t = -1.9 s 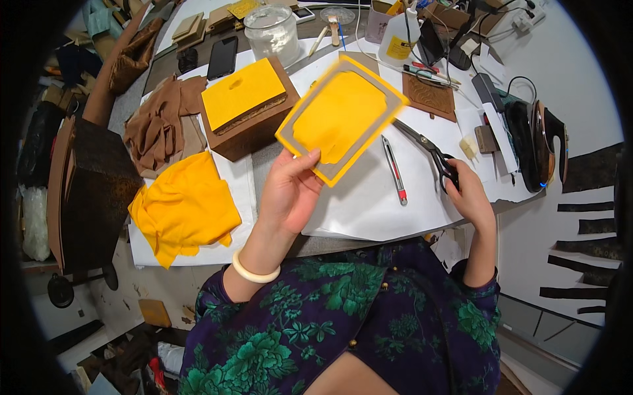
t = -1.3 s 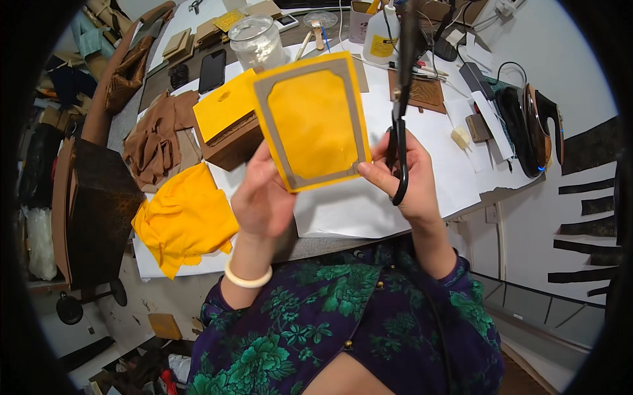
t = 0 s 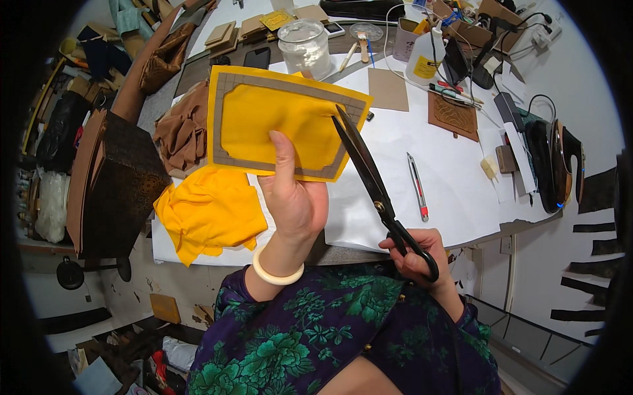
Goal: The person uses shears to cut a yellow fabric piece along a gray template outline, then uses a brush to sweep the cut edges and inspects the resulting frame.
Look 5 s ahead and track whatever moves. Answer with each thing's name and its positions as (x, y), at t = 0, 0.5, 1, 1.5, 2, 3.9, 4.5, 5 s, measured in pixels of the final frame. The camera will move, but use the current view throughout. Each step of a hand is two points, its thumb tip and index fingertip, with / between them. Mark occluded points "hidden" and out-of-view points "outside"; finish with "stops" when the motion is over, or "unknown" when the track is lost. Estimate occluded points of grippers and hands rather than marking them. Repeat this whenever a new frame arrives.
yellow fabric piece with gray frame template: (282, 125) (282, 124) (282, 123) (284, 123) hidden (289, 131) (297, 140) (302, 141)
large black shears: (381, 200) (383, 201) (389, 206) (394, 208) stops
right hand: (401, 259)/(385, 243) (399, 257)/(388, 241) (406, 264)/(395, 242) (412, 265)/(400, 244) (418, 266)/(401, 250) (408, 266)/(403, 245) (421, 272)/(403, 249) (412, 268)/(401, 246)

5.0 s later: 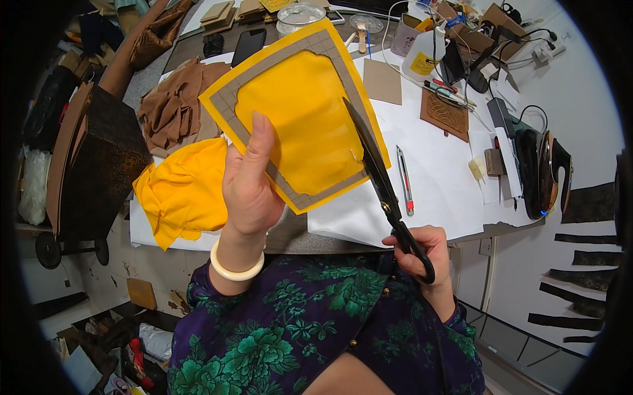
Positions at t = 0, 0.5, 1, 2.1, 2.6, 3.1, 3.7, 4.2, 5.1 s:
yellow fabric piece with gray frame template: (298, 119) (302, 123) (308, 127) (312, 134) (310, 138) (304, 140) (304, 148) (313, 150) (296, 156)
large black shears: (387, 199) (388, 200) (388, 200) (390, 202) (395, 203) (397, 203) (400, 205) (396, 205) (412, 201)
right hand: (399, 261)/(388, 238) (399, 264)/(388, 237) (401, 265)/(386, 239) (397, 266)/(385, 241) (403, 266)/(393, 241) (405, 264)/(398, 240) (409, 265)/(403, 241) (404, 267)/(396, 244) (423, 256)/(421, 234)

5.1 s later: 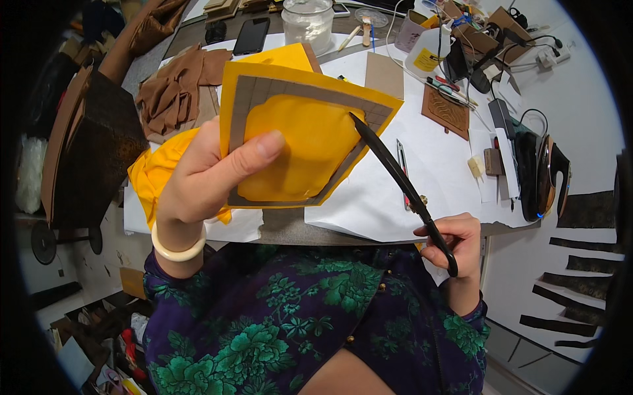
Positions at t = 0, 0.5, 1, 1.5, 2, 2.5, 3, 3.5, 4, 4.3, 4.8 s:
yellow fabric piece with gray frame template: (300, 140) (291, 145) (282, 147) (294, 155) (301, 154) (303, 161) (299, 163) (289, 167) (311, 169) (326, 91) (271, 75)
large black shears: (412, 195) (416, 196) (415, 194) (414, 196) (415, 196) (414, 194) (415, 192) (415, 191) (437, 102) (487, 89) (425, 113)
left hand: (270, 142)/(290, 133) (266, 145)/(274, 155) (267, 145)/(269, 165) (280, 153)/(275, 170) (291, 151)/(275, 176) (302, 153)/(278, 180) (301, 157)/(262, 180) (299, 159)/(259, 181) (327, 154)/(291, 172) (159, 107)/(261, 71) (295, 88)/(288, 70)
right hand: (422, 251)/(420, 228) (431, 251)/(429, 227) (434, 252)/(432, 225) (432, 251)/(430, 225) (433, 254)/(430, 224) (430, 248)/(428, 222) (434, 249)/(432, 220) (432, 245)/(433, 217) (400, 170)/(417, 139) (406, 122)/(430, 114) (389, 189)/(396, 167)

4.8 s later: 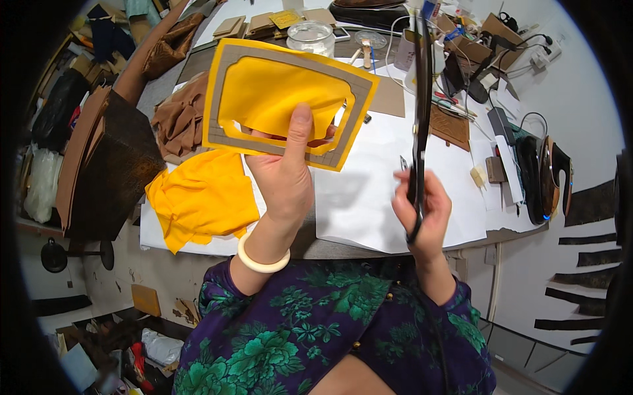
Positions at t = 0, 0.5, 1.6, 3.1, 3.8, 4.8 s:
yellow fabric piece with gray frame template: (285, 102) (264, 102) (268, 107) (263, 109) (263, 117) (276, 125)
large black shears: (420, 128) (376, 191) (369, 185) (397, 191) (405, 195) (404, 194)
left hand: (305, 113)/(299, 97) (286, 116)/(270, 100) (294, 120)/(282, 106) (292, 133)/(291, 112) (290, 145)/(291, 121) (309, 160)/(307, 136)
right hand: (392, 199)/(398, 180) (392, 253)/(377, 235) (379, 247)/(367, 233) (408, 247)/(403, 230) (418, 250)/(413, 232) (418, 252)/(412, 230)

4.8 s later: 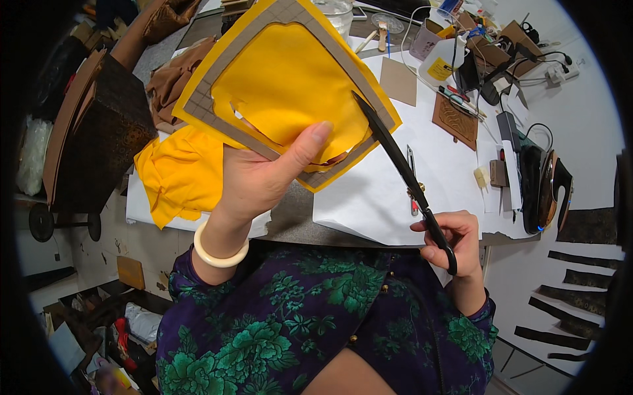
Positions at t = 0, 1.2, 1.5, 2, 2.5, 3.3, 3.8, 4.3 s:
yellow fabric piece with gray frame template: (287, 96) (302, 106) (293, 105) (298, 106) (300, 104) (307, 110) (311, 112) (317, 115)
left hand: (321, 140)/(322, 112) (328, 141)/(328, 119) (321, 144)/(320, 113) (328, 147)/(327, 124) (328, 152)/(327, 122) (336, 156)/(338, 126) (340, 159)/(342, 131) (345, 158)/(345, 132)

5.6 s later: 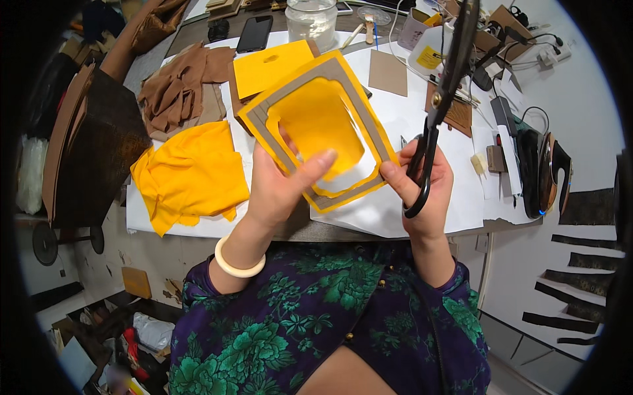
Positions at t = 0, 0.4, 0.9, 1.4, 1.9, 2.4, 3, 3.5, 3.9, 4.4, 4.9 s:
yellow fabric piece with gray frame template: (318, 131) (289, 122) (287, 118) (289, 121) (287, 125) (281, 132) (281, 138) (282, 138) (280, 139) (273, 147) (270, 150)
large black shears: (440, 99) (399, 139) (374, 177) (376, 174) (380, 174) (388, 176) (394, 178) (401, 178) (409, 177) (421, 177) (425, 176)
left hand: (325, 145)/(317, 114) (280, 102)/(282, 90) (273, 98)/(278, 84) (281, 99)/(285, 84) (283, 101)/(286, 87) (281, 107)/(285, 92) (287, 112)/(291, 96) (292, 116)/(293, 97) (292, 122)/(294, 102) (291, 135)/(292, 114) (293, 146)/(293, 122)
right hand: (385, 167)/(402, 153) (388, 214)/(390, 189) (393, 244)/(382, 221) (389, 240)/(381, 219) (391, 238)/(384, 219) (402, 241)/(396, 219) (408, 240)/(400, 222) (414, 240)/(408, 221) (424, 236)/(419, 216) (440, 231)/(437, 209) (444, 231)/(444, 204)

